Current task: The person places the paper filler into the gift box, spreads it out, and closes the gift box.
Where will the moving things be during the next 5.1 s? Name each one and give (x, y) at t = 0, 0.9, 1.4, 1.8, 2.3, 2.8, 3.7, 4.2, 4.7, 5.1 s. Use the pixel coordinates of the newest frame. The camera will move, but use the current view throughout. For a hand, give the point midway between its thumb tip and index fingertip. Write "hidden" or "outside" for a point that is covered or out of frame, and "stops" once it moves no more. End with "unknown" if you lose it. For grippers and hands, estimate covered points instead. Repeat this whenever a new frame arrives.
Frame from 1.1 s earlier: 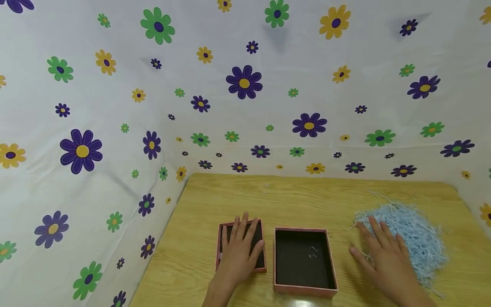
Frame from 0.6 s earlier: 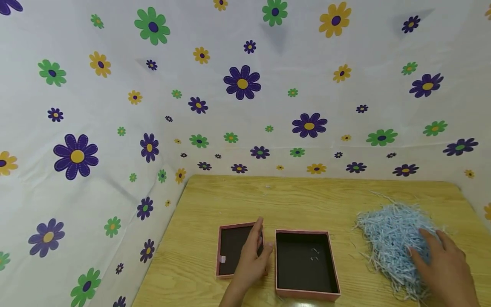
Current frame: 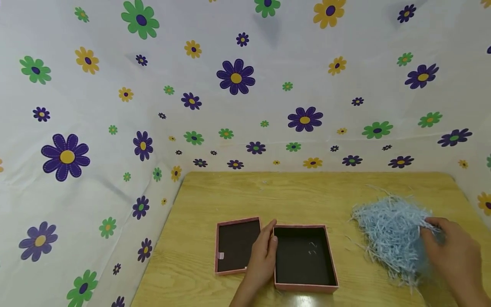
clump of blue shredded paper: (410, 239) (414, 194) (379, 184) (335, 184) (288, 193) (299, 228) (291, 259) (288, 259) (293, 258) (299, 256)
right hand: (422, 222) (435, 170) (403, 154) (358, 152) (313, 159) (304, 206) (290, 246) (294, 261) (292, 249) (355, 196)

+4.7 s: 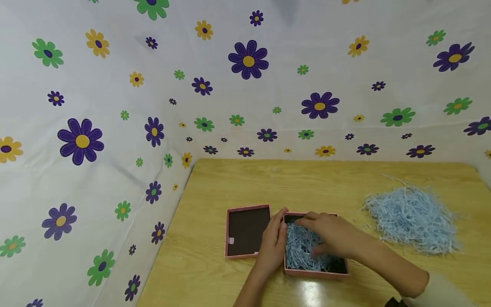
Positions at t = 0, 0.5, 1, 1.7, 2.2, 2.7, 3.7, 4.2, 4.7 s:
clump of blue shredded paper: hidden hidden hidden (427, 207) (439, 193) (449, 164) (362, 181) (327, 230) (319, 247)
right hand: (303, 238) (370, 187) (412, 191) (421, 192) (440, 176) (452, 143) (373, 170) (328, 223) (317, 249)

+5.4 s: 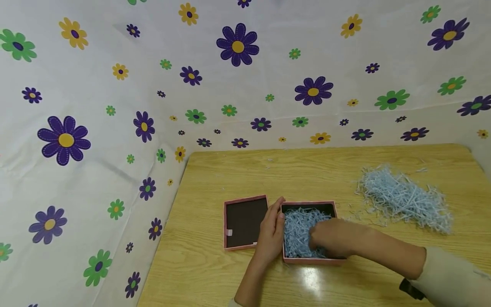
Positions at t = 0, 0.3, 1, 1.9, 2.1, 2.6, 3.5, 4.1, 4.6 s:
clump of blue shredded paper: (404, 198) (404, 198) (404, 198) (404, 198) (404, 198) (403, 202) (445, 183) (422, 167) (358, 185)
right hand: (321, 249) (317, 238) (310, 238) (415, 194) (424, 197) (410, 205) (453, 159) (439, 130) (388, 150)

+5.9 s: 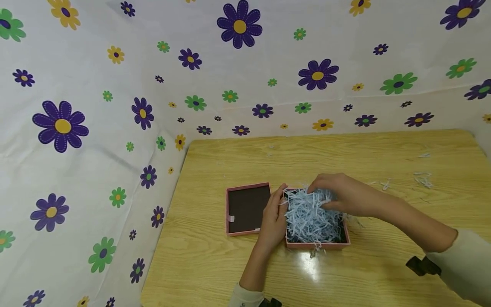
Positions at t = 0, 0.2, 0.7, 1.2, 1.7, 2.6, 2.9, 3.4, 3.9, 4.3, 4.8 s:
clump of blue shredded paper: (312, 216) (311, 217) (308, 221) (312, 218) (304, 220) (308, 220) (304, 221) (305, 223) (308, 221) (303, 222) (308, 222)
right hand: (312, 200) (312, 205) (309, 204) (316, 206) (303, 225) (306, 222) (301, 226) (300, 215) (305, 224) (302, 223) (305, 218)

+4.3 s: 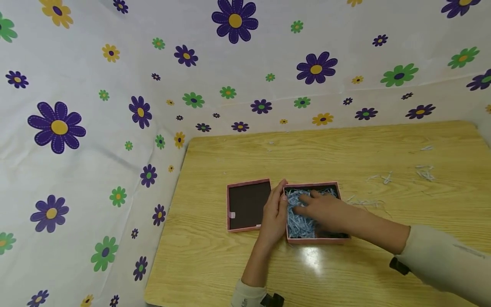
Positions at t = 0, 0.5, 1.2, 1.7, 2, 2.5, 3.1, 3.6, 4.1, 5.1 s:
clump of blue shredded paper: (304, 217) (308, 217) (306, 219) (309, 221) (310, 222) (308, 219) (316, 215) stops
small bunch of blue paper strands: (425, 173) (425, 173) (425, 173) (425, 173) (425, 173) (425, 173) (425, 173) (426, 172) (404, 170) (361, 208)
right hand: (302, 219) (305, 214) (310, 221) (309, 222) (304, 216) (304, 218) (413, 162) (418, 154) (387, 169) (352, 204)

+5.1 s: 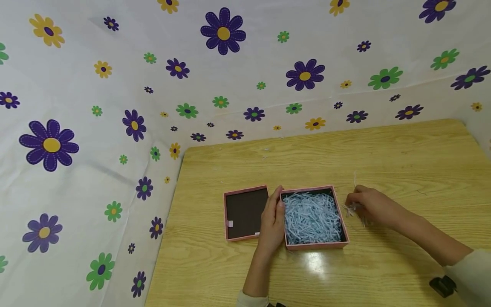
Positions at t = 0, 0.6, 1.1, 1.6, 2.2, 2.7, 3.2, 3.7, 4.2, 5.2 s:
small bunch of blue paper strands: (356, 210) (368, 192) (341, 176) (302, 201) (304, 213) hidden hidden hidden hidden hidden
tiny tuft of blue paper strands: hidden hidden (374, 204) (374, 204) (374, 204) (374, 204) (374, 204) (375, 202) (362, 196) (308, 221)
right hand: (348, 207) (359, 184) (333, 174) (301, 197) (303, 221) (310, 210) (357, 200) (363, 206) (354, 198) (307, 224)

